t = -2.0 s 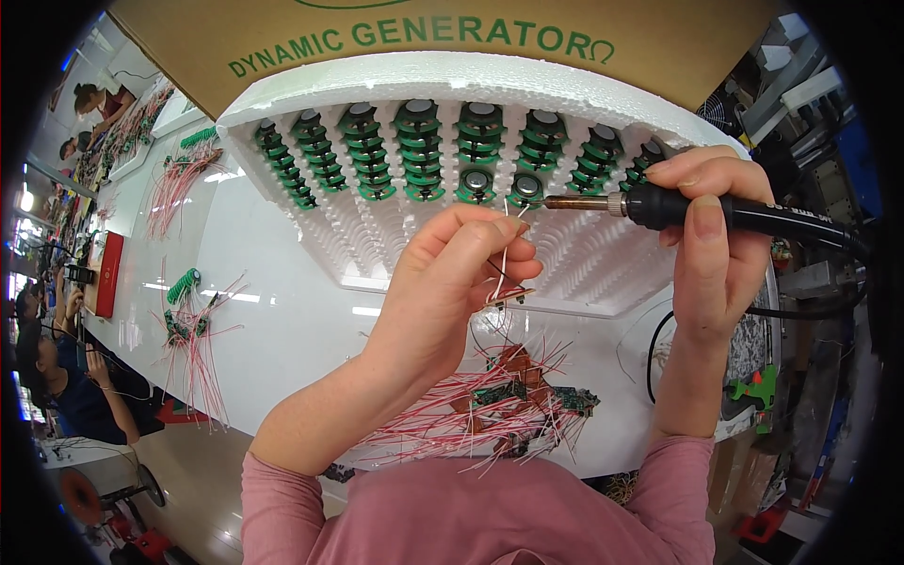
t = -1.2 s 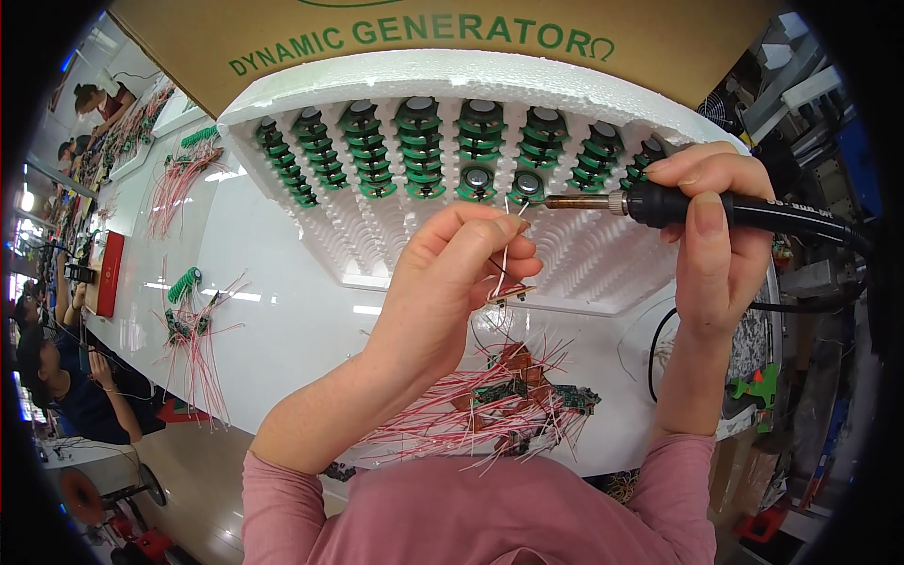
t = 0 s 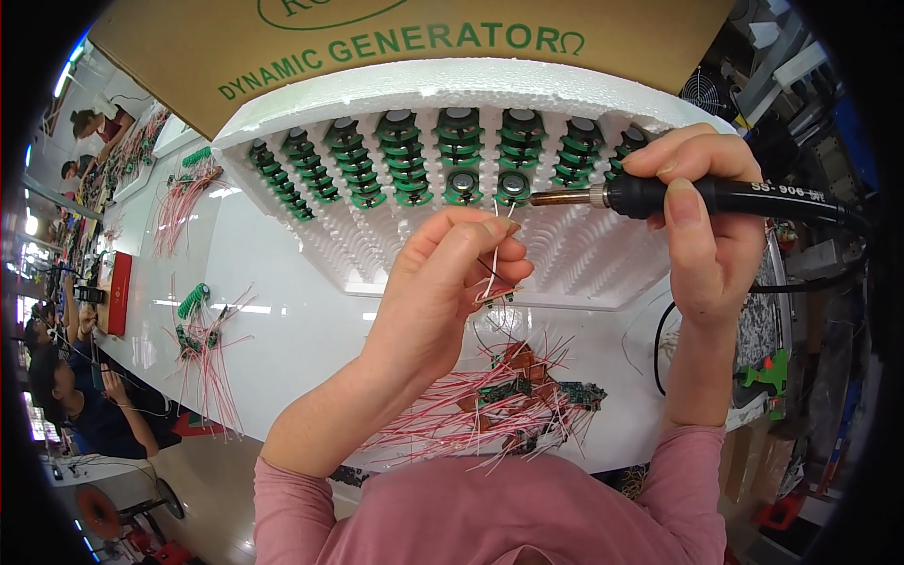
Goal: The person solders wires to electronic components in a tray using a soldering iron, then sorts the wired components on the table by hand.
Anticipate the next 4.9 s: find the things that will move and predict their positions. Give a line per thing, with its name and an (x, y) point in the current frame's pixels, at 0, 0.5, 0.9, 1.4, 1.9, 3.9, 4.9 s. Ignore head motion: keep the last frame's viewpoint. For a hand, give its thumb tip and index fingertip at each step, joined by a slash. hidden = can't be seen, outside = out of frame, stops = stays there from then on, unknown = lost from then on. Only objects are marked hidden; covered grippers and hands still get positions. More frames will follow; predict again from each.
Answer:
right hand: (677, 187)/(673, 167) (670, 188)/(675, 173) (677, 195)/(688, 175) (667, 196)/(677, 173) (674, 199)/(676, 178) (677, 201)/(679, 180) (692, 202)/(692, 185)

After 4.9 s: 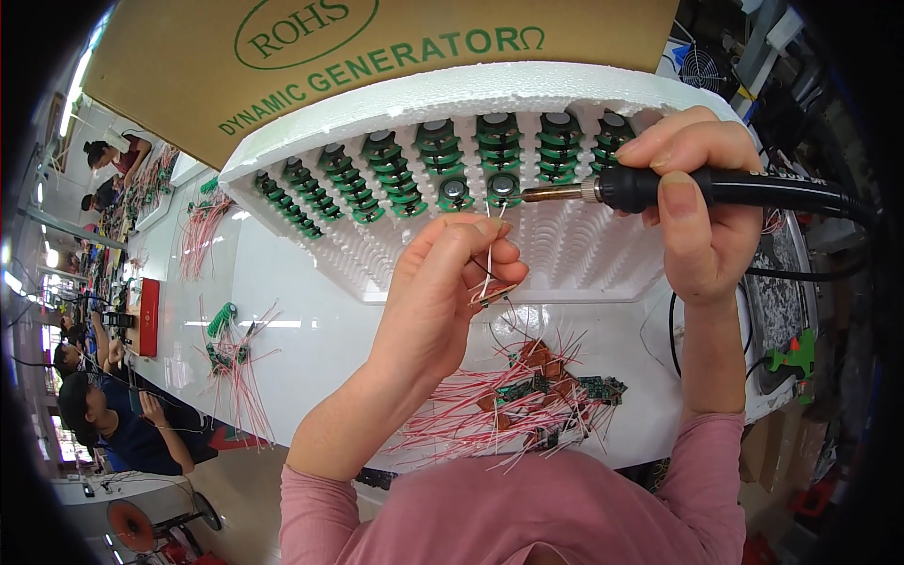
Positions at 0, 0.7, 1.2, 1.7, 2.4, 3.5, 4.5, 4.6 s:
black soldering iron: (651, 189) (644, 190) (648, 189) (655, 192) (635, 179) (621, 175) stops
small circuit board with red and white wires: (496, 295) (495, 295) (494, 295) (498, 298) (533, 296) (509, 298) stops
left hand: (487, 226)/(495, 230) (486, 227)/(494, 232) (486, 227)/(494, 231) (483, 230)/(495, 231) (486, 236)/(510, 231) (467, 227)/(494, 234) stops
right hand: (670, 181)/(670, 163) (655, 185)/(655, 165) (660, 180)/(660, 164) (668, 181)/(666, 167) (666, 156)/(651, 139) (638, 151)/(634, 131) (645, 147)/(626, 140) (645, 147)/(626, 140)

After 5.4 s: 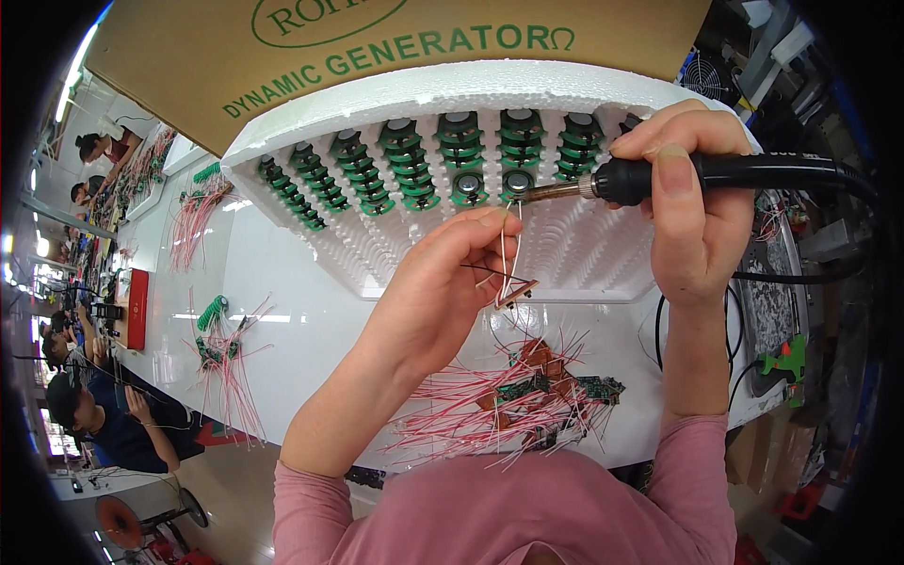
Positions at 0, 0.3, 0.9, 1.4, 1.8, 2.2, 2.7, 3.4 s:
black soldering iron: (646, 179) (646, 180) (647, 179) (656, 179) (656, 181) (651, 182) (659, 183) (686, 190)
right hand: (669, 155)/(655, 146) (673, 155)/(656, 147) (668, 156)/(654, 147) (681, 156)/(664, 149) (667, 160)/(670, 142) (674, 159)/(661, 152) (673, 165)/(674, 142) (703, 168)/(692, 151)

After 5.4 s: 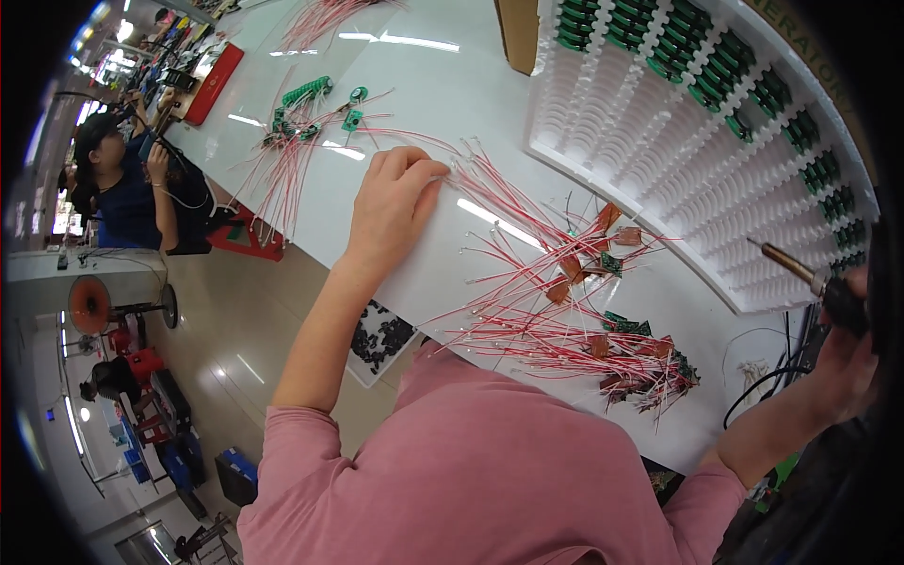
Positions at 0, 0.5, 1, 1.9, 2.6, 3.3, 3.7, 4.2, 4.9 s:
black soldering iron: (845, 304) (823, 364) (814, 366) (818, 422) (778, 332) hidden hidden hidden hidden
small circuit board with red and white wires: (352, 120) (337, 126) (308, 133) (348, 138) (346, 132) (333, 116) (298, 135) (314, 129) (314, 130)
left hand: (427, 182)/(433, 166) (384, 172)/(387, 165) (386, 160)/(391, 149) (386, 174)/(376, 165) (380, 166)/(374, 158) (374, 166)/(366, 152) (355, 179)/(347, 167) (376, 174)/(375, 168) (366, 185)/(365, 177)

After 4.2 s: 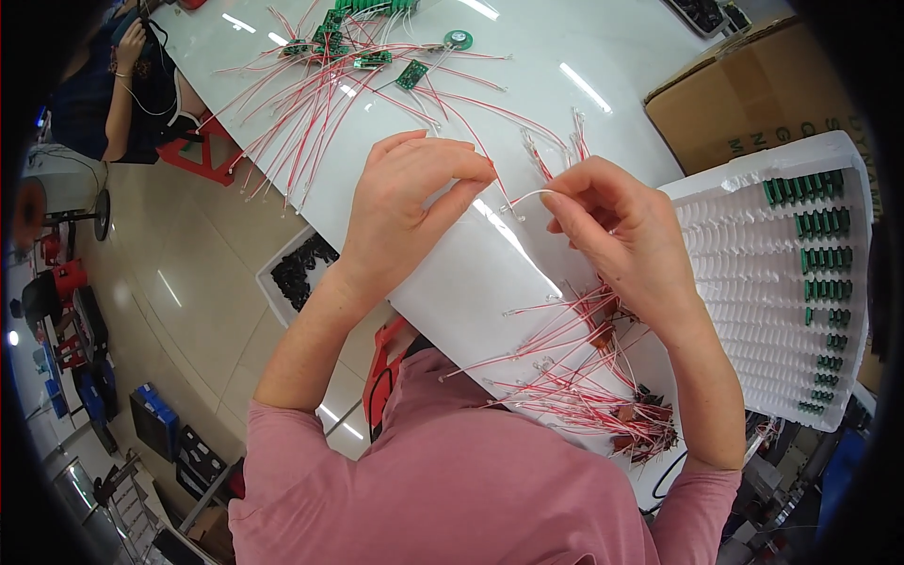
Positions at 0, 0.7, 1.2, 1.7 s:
small circuit board with red and white wires: (411, 75) (412, 76) (412, 87) (397, 88)
bunch of brown wired circuit boards: hidden hidden (592, 260) (622, 320)
left hand: (477, 182)/(480, 175) (455, 190)/(462, 182) (403, 167)/(431, 145) (431, 139)/(449, 125)
right hand: (561, 204)/(566, 203) (536, 188)/(532, 190) (583, 274)/(590, 248) (595, 371)/(585, 361)

